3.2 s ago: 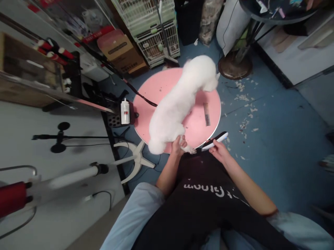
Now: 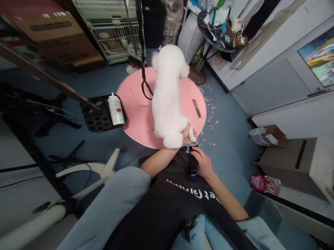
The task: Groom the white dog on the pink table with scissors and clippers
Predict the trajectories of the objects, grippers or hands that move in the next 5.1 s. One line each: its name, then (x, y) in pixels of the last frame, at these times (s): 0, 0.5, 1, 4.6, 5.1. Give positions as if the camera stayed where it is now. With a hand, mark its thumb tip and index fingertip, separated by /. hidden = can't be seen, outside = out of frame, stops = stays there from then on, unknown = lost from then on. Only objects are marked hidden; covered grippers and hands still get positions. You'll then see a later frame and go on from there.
white and black electric clipper: (193, 160) (194, 159) (205, 160) hidden (200, 157)
right hand: (193, 156)/(188, 152) (192, 155)/(188, 152) (197, 158)/(197, 153) unknown

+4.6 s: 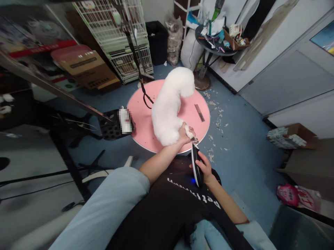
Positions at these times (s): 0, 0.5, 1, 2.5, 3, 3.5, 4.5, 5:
white and black electric clipper: hidden (201, 161) (210, 140) (209, 132) (212, 142) (213, 159) (197, 150) (187, 149)
fluffy white dog: (170, 104) (169, 107) (169, 102) hidden hidden (179, 96) (180, 102) (181, 102)
left hand: (184, 122)/(187, 127) (189, 126)/(189, 128) (187, 135)/(184, 138) unknown

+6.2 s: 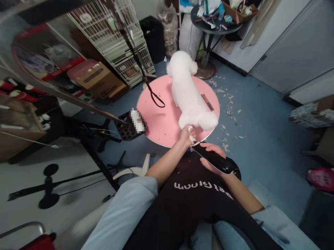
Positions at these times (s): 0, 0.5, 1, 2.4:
white and black electric clipper: (214, 159) (213, 166) (215, 162) (207, 154)

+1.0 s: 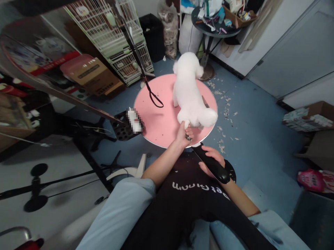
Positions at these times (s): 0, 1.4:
white and black electric clipper: (212, 165) (205, 156)
left hand: (186, 122)/(189, 127) (191, 131)/(187, 136)
right hand: (198, 162)/(203, 155) (197, 159)/(196, 151)

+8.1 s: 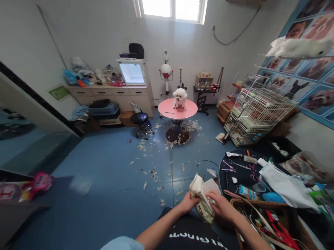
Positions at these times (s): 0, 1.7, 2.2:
cream printed paper bag: (202, 199) (209, 202) (218, 208)
white paper packet: (211, 188) (219, 195) (232, 198)
left hand: (200, 202)/(202, 197) (204, 208)/(207, 204) (212, 207)/(214, 202)
right hand: (212, 204)/(203, 199) (216, 207)/(220, 210) (246, 202)/(243, 203)

